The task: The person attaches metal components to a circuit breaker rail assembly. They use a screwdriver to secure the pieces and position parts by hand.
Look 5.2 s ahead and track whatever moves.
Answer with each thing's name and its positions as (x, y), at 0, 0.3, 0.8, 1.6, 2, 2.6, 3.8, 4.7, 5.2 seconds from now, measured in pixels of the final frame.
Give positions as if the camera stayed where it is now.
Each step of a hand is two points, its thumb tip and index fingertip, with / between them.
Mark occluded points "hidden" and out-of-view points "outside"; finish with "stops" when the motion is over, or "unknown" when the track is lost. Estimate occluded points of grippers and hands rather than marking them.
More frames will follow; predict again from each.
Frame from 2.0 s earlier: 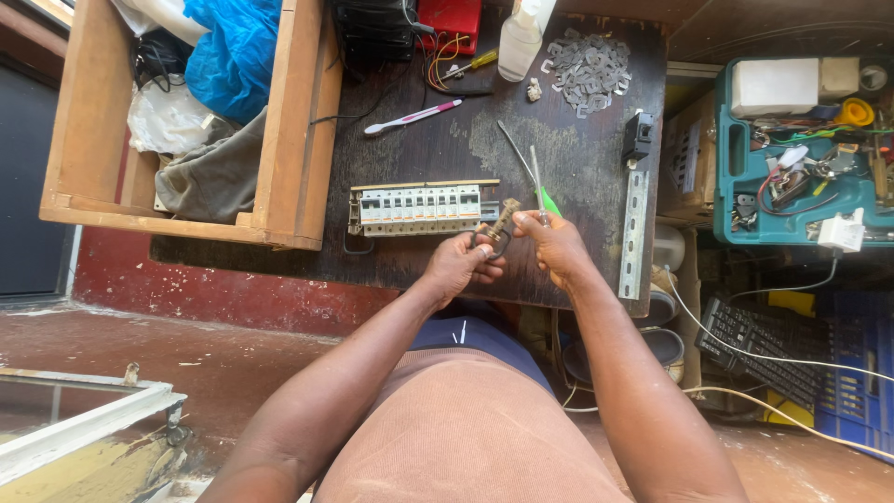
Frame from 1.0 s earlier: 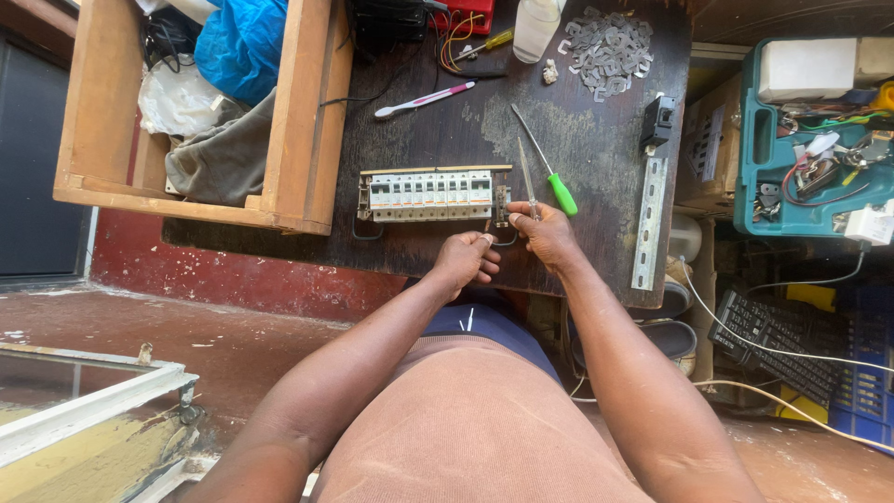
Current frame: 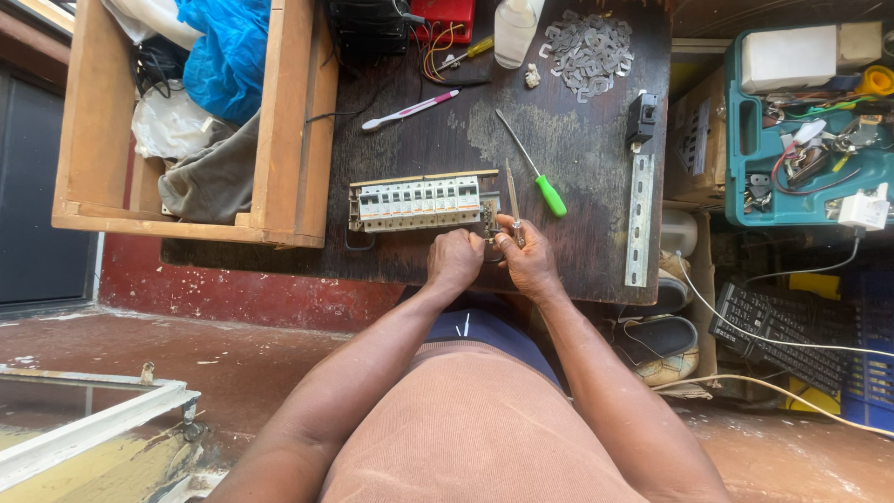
white circuit breaker rail assembly: (419, 203) (419, 203) (419, 203) (419, 203) (419, 203) (419, 203) (415, 186) (408, 172) (406, 172)
brass terminal block with wire loop: (490, 221) (490, 218) (489, 218) (488, 212) (485, 212) (485, 213) (488, 204) (475, 174) (497, 194)
clear-handled tester screwdriver: (513, 204) (520, 198) (513, 200) (518, 196) (517, 196) (514, 195) (523, 177) (521, 142) (538, 167)
left hand: (475, 233)/(473, 247) (474, 226)/(472, 240) (482, 232)/(483, 244) (470, 235)/(476, 238) (472, 235)/(479, 239) (471, 237)/(479, 245) (450, 224)/(460, 150) (441, 202)/(447, 146) (437, 197)/(454, 131)
right hand: (498, 235)/(498, 219) (500, 228)/(497, 216) (501, 231)/(500, 217) (501, 222)/(499, 216) (500, 222)/(498, 216) (498, 222)/(497, 217) (505, 209)/(503, 206) (494, 173)/(492, 173) (519, 202)/(517, 197)

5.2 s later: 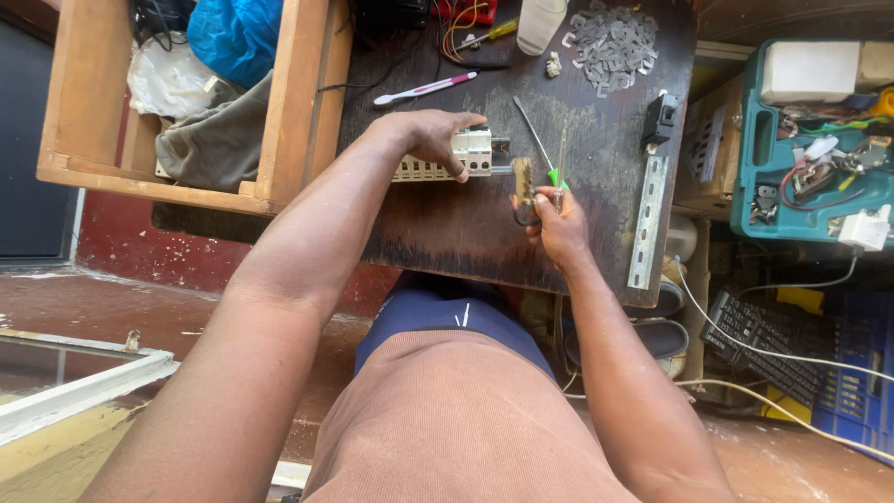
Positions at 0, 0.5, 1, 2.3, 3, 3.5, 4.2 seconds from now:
white circuit breaker rail assembly: (425, 156) (423, 150) (426, 154) (432, 176) stops
clear-handled tester screwdriver: (562, 163) (565, 180) (553, 157) (505, 141) (498, 137) (503, 138) (497, 128)
left hand: (459, 185)/(480, 118) (459, 188)/(477, 111) (460, 185)/(476, 121) (479, 210)/(483, 148) (479, 208)/(483, 148) (481, 207)/(483, 148) (484, 201)/(482, 142)
right hand: (539, 197)/(537, 192) (543, 209)/(545, 204) (562, 202)/(578, 186) (493, 123)/(518, 118) (476, 124)/(508, 117) (488, 115)/(514, 115) (490, 106)/(491, 69)

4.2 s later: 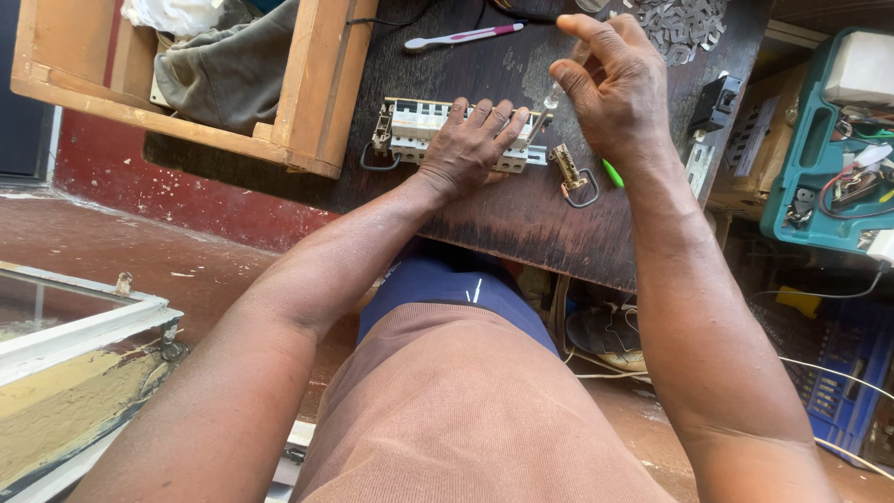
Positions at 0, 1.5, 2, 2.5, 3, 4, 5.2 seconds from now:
brass terminal block with wire loop: (570, 172) (570, 172) (570, 172) (566, 167) (546, 143) (535, 135) (536, 143)
clear-handled tester screwdriver: (556, 94) (565, 76) (628, 138) (601, 248) (547, 226) (526, 210) (525, 215)
right hand: (552, 67)/(562, 23) (588, 43)/(573, 12) (616, 143)/(618, 133) (577, 185)/(578, 190) (562, 153)/(565, 149) (549, 142)/(554, 139) (550, 155)/(551, 145)

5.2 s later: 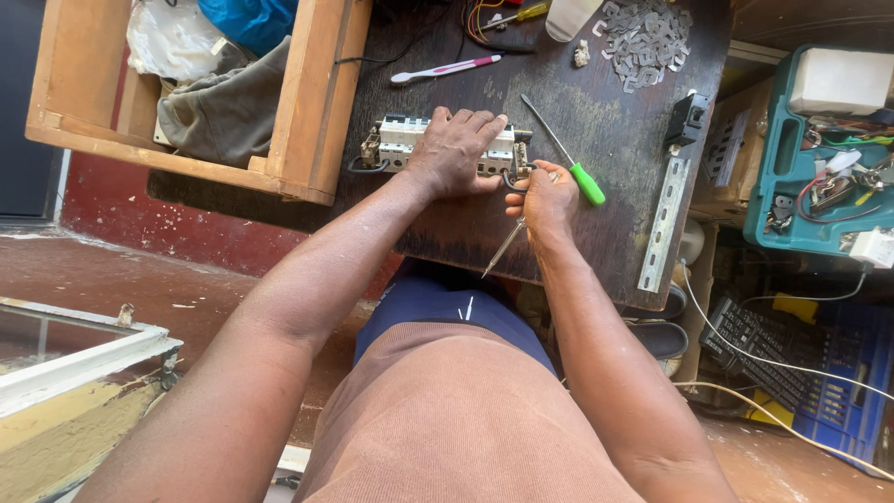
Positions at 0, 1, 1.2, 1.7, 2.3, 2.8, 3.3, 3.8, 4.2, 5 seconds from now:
clear-handled tester screwdriver: (515, 231) (522, 243) (524, 241) (532, 244) (533, 245) (536, 242) (525, 240) (524, 243) (527, 248) (532, 250)
right hand: (536, 173)/(536, 163) (529, 174)/(525, 164) (530, 172)/(529, 163) (532, 173)/(529, 163) (529, 174)/(529, 171) (530, 168)/(526, 165) (534, 166)/(535, 161) (530, 168)/(538, 162) (514, 171)/(538, 153) (505, 170)/(515, 178)

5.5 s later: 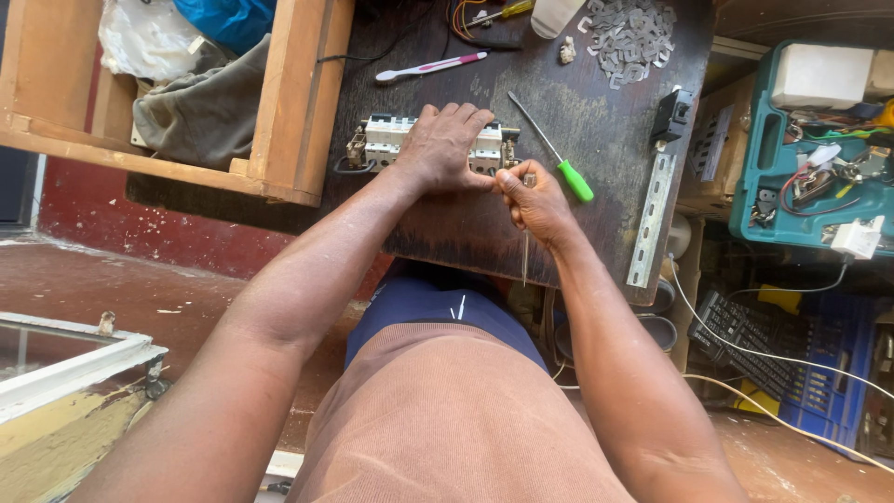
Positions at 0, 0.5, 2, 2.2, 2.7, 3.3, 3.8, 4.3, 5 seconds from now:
clear-handled tester screwdriver: (527, 236) (527, 236) (525, 143) (525, 147) (509, 146) (504, 156) (502, 149) (506, 159) (499, 166)
left hand: (501, 193)/(490, 116) (498, 195)/(487, 119) (499, 209)/(488, 136) (499, 208)/(486, 133) (498, 209)/(485, 131) (500, 210)/(485, 133) (500, 211)/(484, 136) (498, 211)/(482, 134) (492, 206)/(479, 133)
right hand: (503, 174)/(508, 179) (498, 171)/(499, 171) (525, 120)/(535, 108) (525, 130)/(537, 118) (501, 133)/(518, 120) (501, 130)/(513, 126) (489, 160)/(506, 124) (504, 143)/(532, 137) (497, 171)/(518, 149)

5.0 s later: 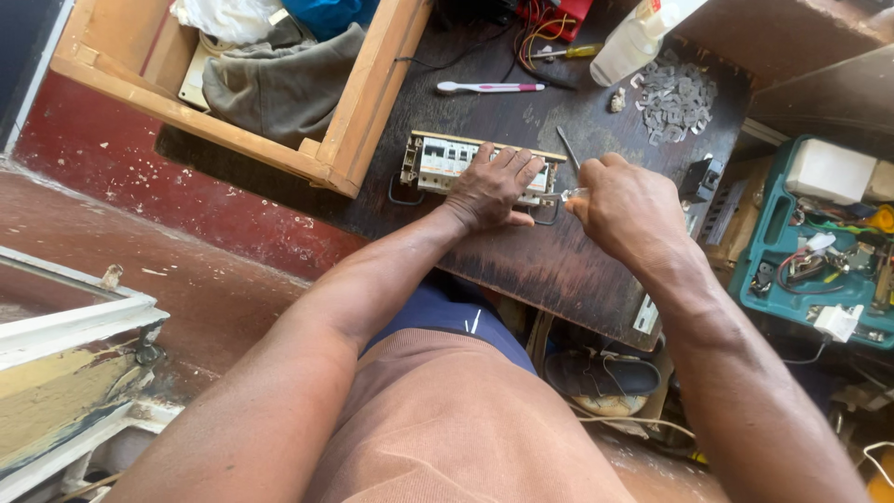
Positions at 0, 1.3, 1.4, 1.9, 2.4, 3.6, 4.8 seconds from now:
white circuit breaker rail assembly: (481, 172) (482, 172) (483, 173) (484, 171) (483, 171) (479, 172) (537, 176)
brass terminal block with wire loop: (549, 191) (549, 191) (549, 191) (549, 191) (549, 191) hidden (590, 110)
left hand: (531, 230)/(538, 158) (530, 232)/(534, 160) (531, 232)/(535, 160) (530, 230)/(540, 163) (533, 228)/(539, 159) (534, 231)/(539, 161) (536, 174)/(533, 171)
right hand: (565, 201)/(586, 184) (577, 203)/(606, 216) (565, 197)/(591, 205) (564, 200)/(599, 219) (575, 193)/(593, 211) (560, 197)/(570, 194) (565, 172)/(564, 162)

